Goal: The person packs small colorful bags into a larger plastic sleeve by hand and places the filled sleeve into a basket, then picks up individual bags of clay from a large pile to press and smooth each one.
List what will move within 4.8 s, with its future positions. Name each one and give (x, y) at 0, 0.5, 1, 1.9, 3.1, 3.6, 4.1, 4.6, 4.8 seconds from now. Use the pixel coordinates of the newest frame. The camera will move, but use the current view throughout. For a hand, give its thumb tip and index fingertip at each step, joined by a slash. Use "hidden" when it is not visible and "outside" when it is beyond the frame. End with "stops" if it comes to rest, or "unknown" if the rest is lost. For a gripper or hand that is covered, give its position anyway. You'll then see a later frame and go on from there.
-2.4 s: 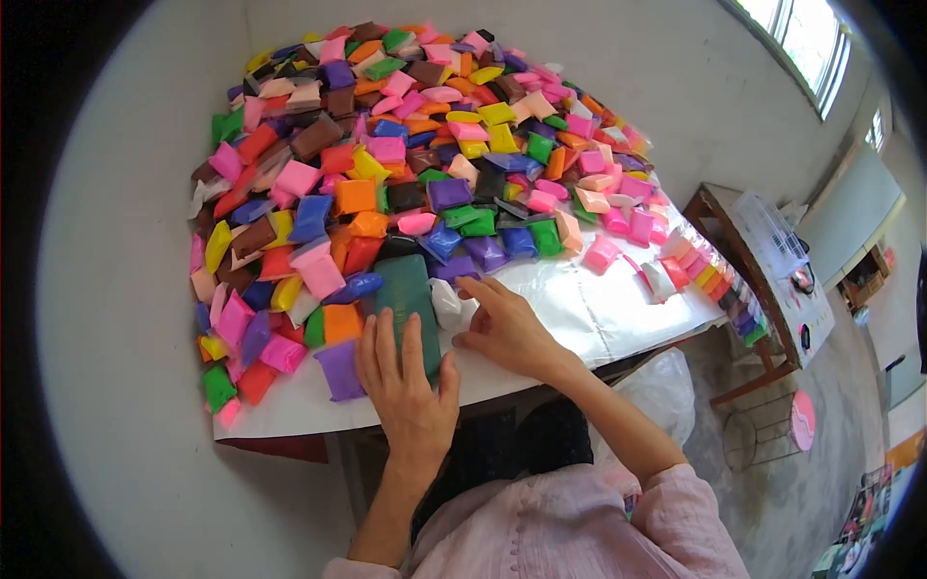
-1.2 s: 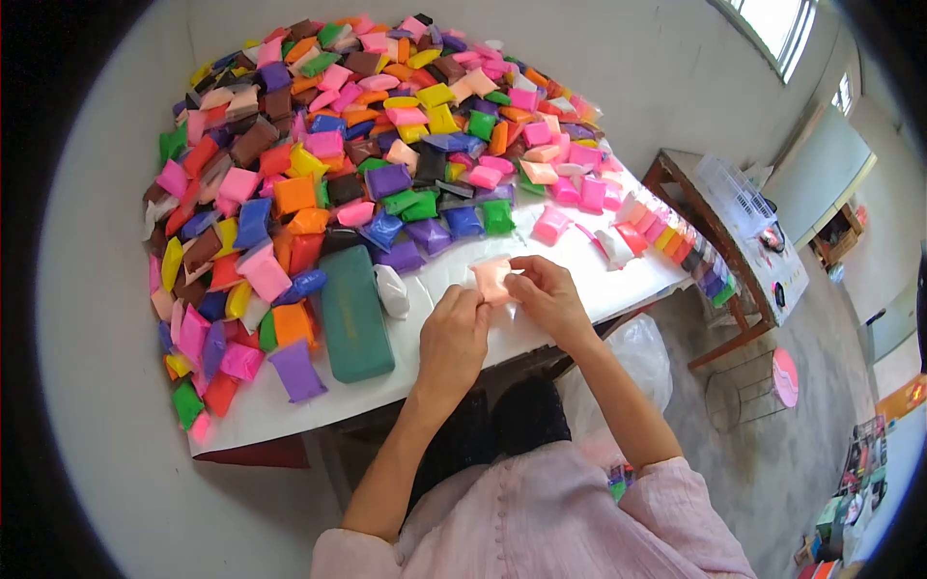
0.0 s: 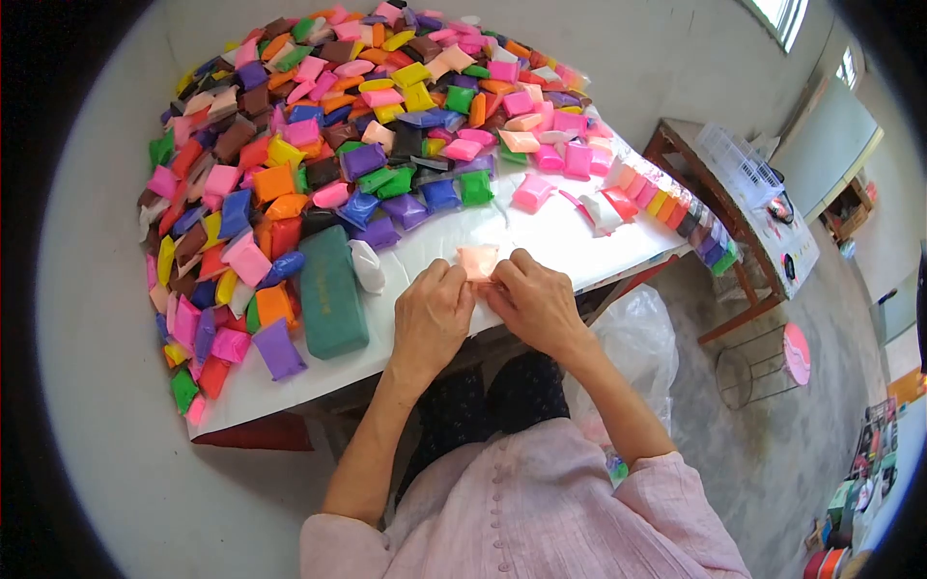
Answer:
left hand: (467, 283)/(459, 285) (468, 282)/(458, 291) (478, 285)/(477, 267) (475, 289)/(477, 273) (472, 289)/(473, 277) (461, 281)/(456, 275) (468, 290)/(463, 290) stops
right hand: (487, 289)/(503, 279) (486, 284)/(492, 265) (487, 282)/(493, 275) (484, 283)/(491, 278) (483, 286)/(490, 280) (488, 292)/(497, 285) (497, 290)/(506, 287) (499, 288)/(511, 254) (487, 285)/(504, 249)

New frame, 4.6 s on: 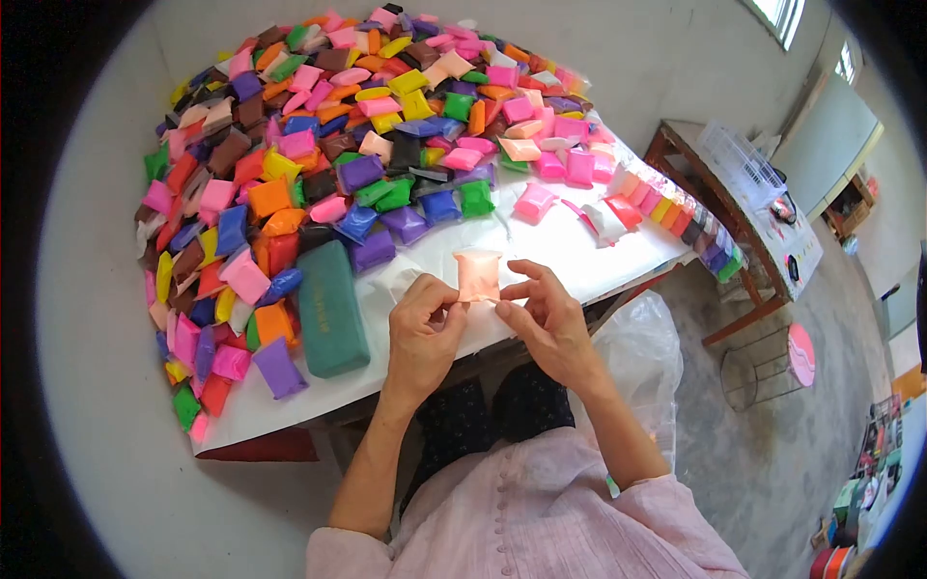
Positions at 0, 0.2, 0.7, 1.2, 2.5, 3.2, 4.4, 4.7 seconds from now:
peach clay bag: (478, 276) (482, 281) (474, 281) (472, 276) (469, 299) (475, 302) (475, 292) (486, 292)
right hand: (501, 305)/(513, 270) (489, 302)/(506, 264) (488, 284)/(499, 248) (479, 285)/(482, 260) (472, 319)/(468, 282) (479, 305)/(487, 296) (502, 301)/(509, 298) (509, 300)/(516, 295)

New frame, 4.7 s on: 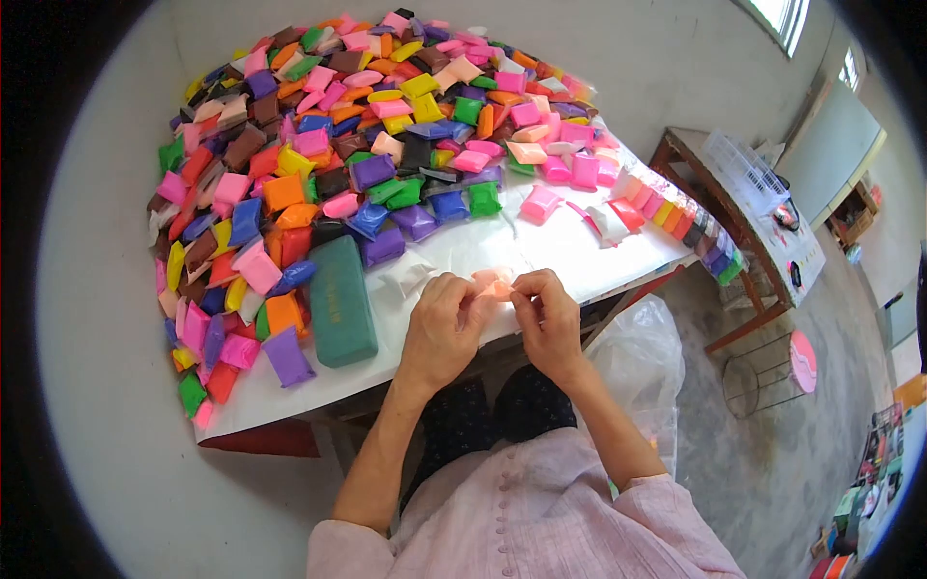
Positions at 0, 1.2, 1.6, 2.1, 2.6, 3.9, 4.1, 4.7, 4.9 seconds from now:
peach clay bag: (492, 287) (493, 281) (491, 281) (487, 267) (478, 267) (483, 285) (482, 286) (491, 285) (497, 283)
left hand: (485, 300)/(471, 300) (494, 291)/(469, 281) (498, 286)/(480, 255) (488, 275)/(487, 270) (478, 269)/(476, 266) (474, 268)/(472, 273) (475, 267)/(472, 275) (478, 258)/(479, 280) (483, 260)/(479, 282)
right hand: (514, 295)/(521, 291) (503, 316)/(514, 308) (494, 283)/(514, 284) (494, 254)/(504, 267) (482, 282)/(494, 282) (480, 299)/(479, 238) (488, 292)/(480, 236) (525, 297)/(529, 291) (520, 296)/(529, 293)

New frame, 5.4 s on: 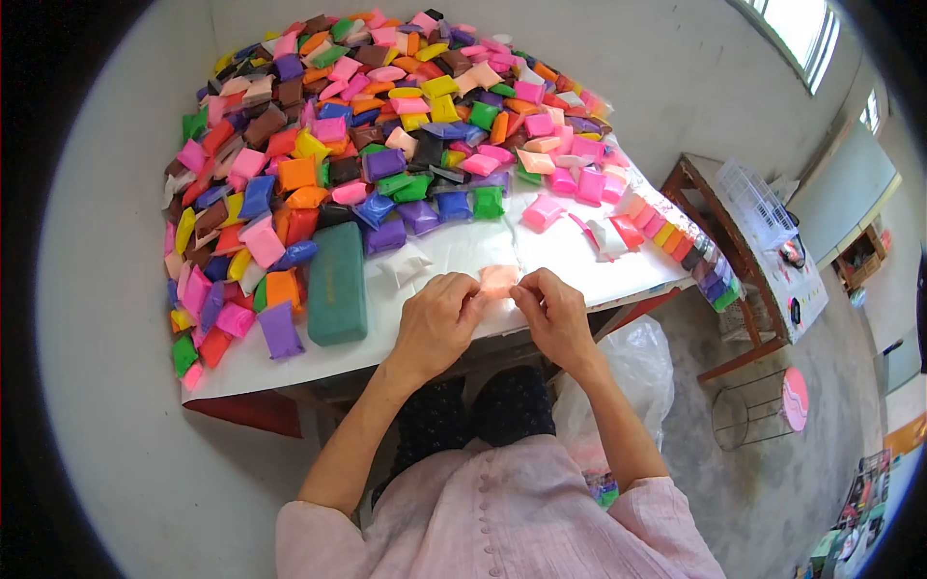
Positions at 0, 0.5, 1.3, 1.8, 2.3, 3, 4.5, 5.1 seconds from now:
peach clay bag: (498, 281) (496, 280) (496, 279) (500, 281) (502, 277) (489, 263) (390, 258) (413, 267)
white clay bag: (406, 266) (406, 266) (406, 266) (406, 266) (406, 266) (416, 264) (365, 262) (366, 262)
left hand: (485, 299)/(470, 298) (482, 295)/(476, 299) (486, 299)/(470, 302) (486, 301)/(474, 302) (483, 301)/(476, 302) (423, 270)/(411, 233) (380, 283)/(365, 240) (379, 282)/(365, 238)
right hand: (515, 290)/(525, 289) (514, 292)/(525, 290) (513, 297)/(525, 296) (517, 296)/(527, 296) (518, 297)/(530, 296) (483, 287)/(480, 240) (393, 282)/(389, 240) (422, 272)/(411, 247)

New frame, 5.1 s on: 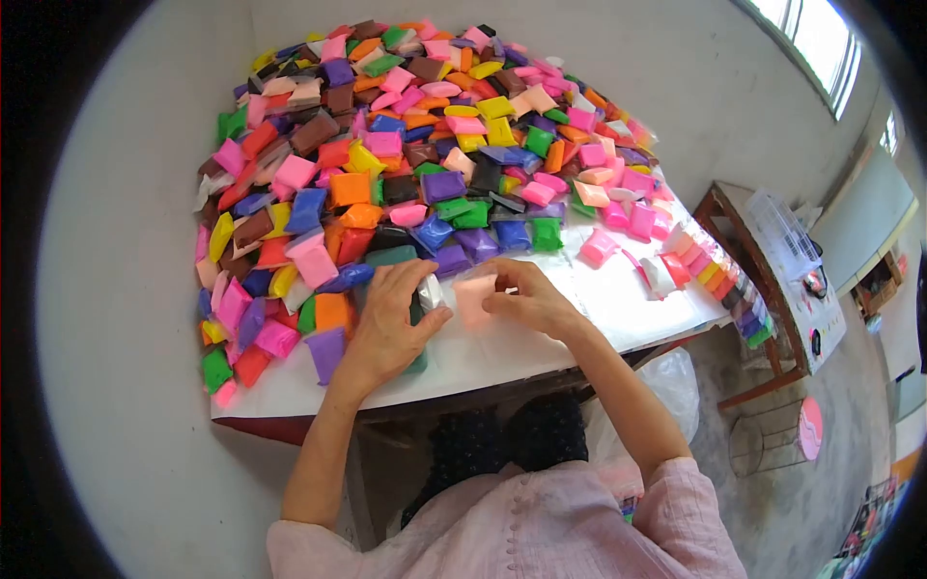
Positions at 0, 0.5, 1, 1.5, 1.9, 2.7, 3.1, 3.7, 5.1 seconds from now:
peach clay bag: (475, 298) (456, 291) (452, 290) (457, 294) (451, 293) (494, 274) (509, 306) (473, 284) (500, 309)
left hand: (444, 315)/(430, 267) (446, 314)/(436, 272) (447, 314)/(433, 261) (441, 314)/(446, 295) (433, 315)/(430, 307) (468, 286)/(462, 297) (485, 310)/(476, 312) (412, 291)/(413, 281) (483, 293)/(478, 288)
right hand: (485, 305)/(472, 277) (451, 324)/(451, 258) (451, 321)/(450, 259) (454, 322)/(445, 265) (456, 320)/(445, 268) (497, 299)/(504, 240) (505, 330)/(502, 265) (471, 310)/(472, 261) (518, 311)/(489, 302)

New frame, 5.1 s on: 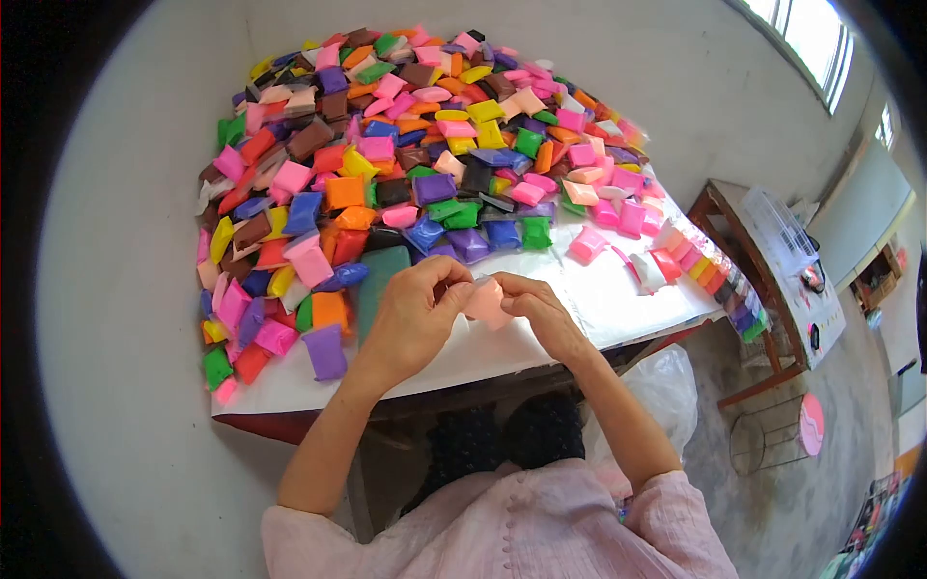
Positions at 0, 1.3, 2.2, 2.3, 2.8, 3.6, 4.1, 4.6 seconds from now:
peach clay bag: (485, 303) (524, 326) (445, 292) (443, 288) (442, 286) (454, 293) stops
pink clay bag: (587, 245) (587, 245) (587, 245) (587, 245) (587, 245) (578, 259) (573, 268) (573, 283)
left hand: (469, 287)/(465, 284) (488, 309)/(490, 333) (404, 276)/(405, 268) (408, 289)/(408, 276) (430, 281)/(427, 249) (453, 303)/(451, 275) (462, 306)/(463, 276) (557, 303)/(547, 295)
right hand: (504, 306)/(478, 298) (527, 301)/(510, 293) (445, 315)/(448, 274) (440, 314)/(444, 275) (442, 310)/(438, 271) (548, 260)/(559, 237) (571, 258)/(584, 243) (574, 305)/(590, 296)

